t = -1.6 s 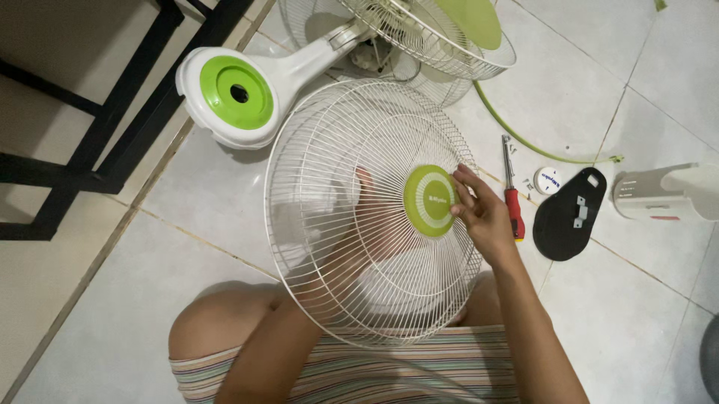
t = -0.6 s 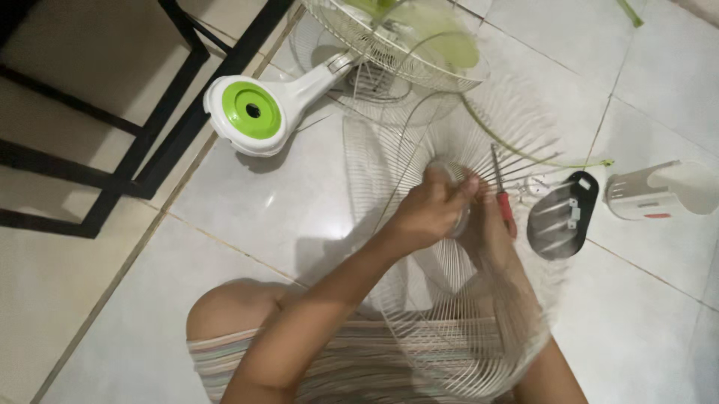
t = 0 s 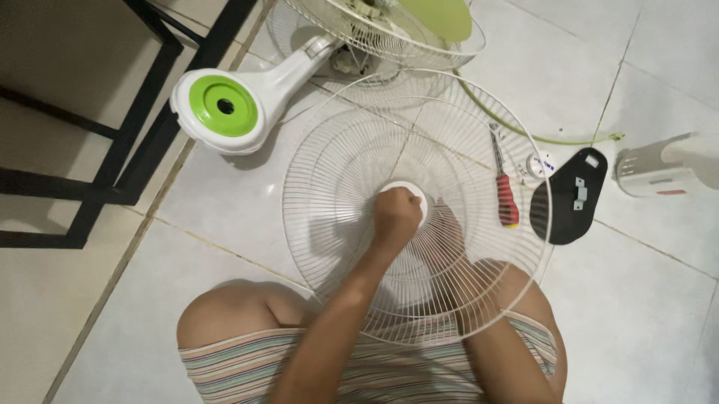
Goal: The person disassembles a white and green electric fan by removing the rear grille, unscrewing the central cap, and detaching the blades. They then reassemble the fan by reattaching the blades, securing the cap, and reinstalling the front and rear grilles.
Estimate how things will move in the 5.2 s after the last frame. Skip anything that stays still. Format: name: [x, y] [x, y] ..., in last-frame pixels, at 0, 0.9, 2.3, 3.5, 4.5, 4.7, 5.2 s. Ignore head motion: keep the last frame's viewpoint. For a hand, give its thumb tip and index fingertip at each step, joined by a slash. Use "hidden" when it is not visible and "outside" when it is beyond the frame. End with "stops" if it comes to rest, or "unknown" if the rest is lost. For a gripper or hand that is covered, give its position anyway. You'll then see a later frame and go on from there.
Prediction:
white wire fan grille with green center badge: [413, 206] [381, 197] [380, 202] [398, 194] [404, 190] stops
left hand: [421, 199]/[414, 202] [400, 193]/[394, 192] [341, 203]/[325, 171] [301, 194]/[301, 168] [354, 180]/[376, 184] [356, 179]/[377, 183] [361, 173]/[379, 177]
right hand: [438, 203]/[417, 198] [486, 201]/[488, 193] [391, 202]/[402, 197] [411, 191]/[417, 190] [415, 191]/[416, 187] [399, 199]/[395, 192] [404, 207]/[395, 197]

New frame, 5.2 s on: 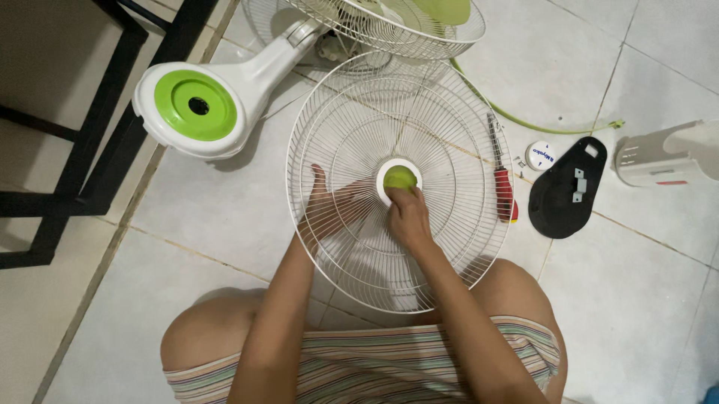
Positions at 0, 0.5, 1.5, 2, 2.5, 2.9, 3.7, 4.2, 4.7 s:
white wire fan grille with green center badge: [400, 182] [400, 184] [396, 180] [394, 180] [390, 182] [392, 182] [390, 185] stops
left hand: [349, 171]/[368, 172] [351, 173]/[368, 174] [345, 173]/[356, 171] [349, 189]/[363, 174] [373, 197]/[386, 162] [372, 214]/[389, 160] [371, 219]/[390, 161] [367, 218]/[389, 162] [358, 224]/[350, 180]
right hand: [397, 203]/[387, 192] [389, 186]/[392, 178] [379, 194]/[385, 187] [374, 199]/[378, 190] [392, 206]/[376, 195] [412, 174]/[415, 172] [411, 176]/[423, 175] [406, 179]/[420, 178] [490, 184]/[517, 167]

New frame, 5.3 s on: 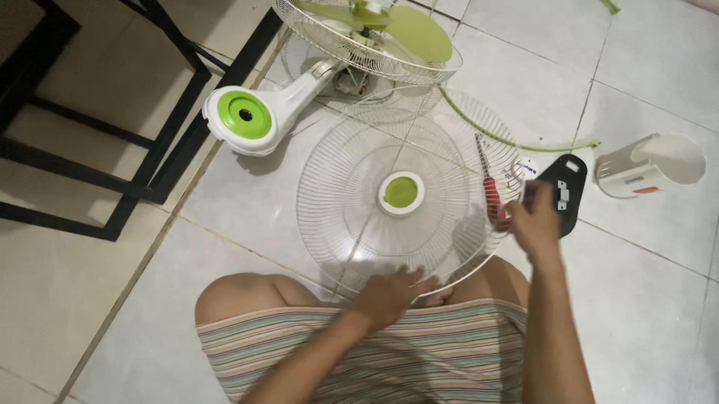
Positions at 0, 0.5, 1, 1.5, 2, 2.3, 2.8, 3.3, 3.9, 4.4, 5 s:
white wire fan grille with green center badge: [406, 192] [430, 168] [400, 189] [379, 208] [395, 197] stops
green plastic rim band: [477, 127] [477, 127] [477, 127] [477, 127] [476, 124] [477, 114] [522, 50] [403, 4] [362, 112] [368, 94] [394, 103]
left hand: [411, 296]/[440, 274] [342, 230]/[347, 196] [296, 228]/[298, 202] [299, 230]/[297, 227] [308, 233]/[289, 208] [318, 225]/[299, 192] [472, 105]/[429, 67] [356, 18]/outside [250, 68]/[249, 52] [223, 1]/outside [275, 133]/[275, 114]
right hand: [511, 202]/[527, 184] [535, 175]/[524, 170] [510, 194]/[493, 189] [467, 184]/[467, 186] [491, 140]/[492, 131] [493, 124]/[492, 123] [544, 75]/[544, 71] [451, 159]/[453, 144] [486, 128]/[488, 111] [520, 118]/[509, 113] [538, 180]/[500, 185]

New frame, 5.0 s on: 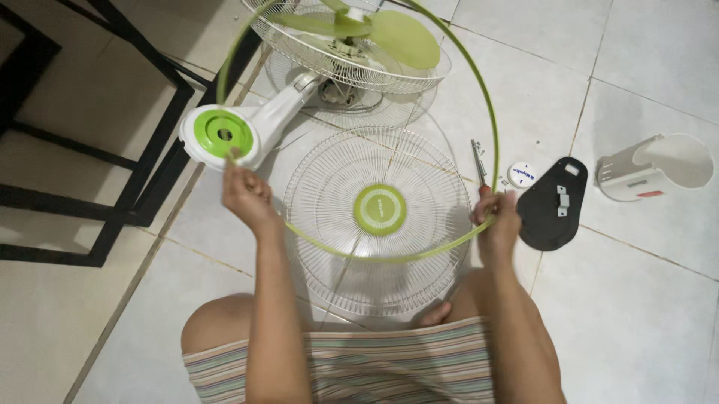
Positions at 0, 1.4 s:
green plastic rim band: [359, 123] [316, 125]
left hand: [237, 166]/[236, 146] [412, 242]/[414, 231]
right hand: [521, 191]/[482, 198] [435, 226]/[427, 204]

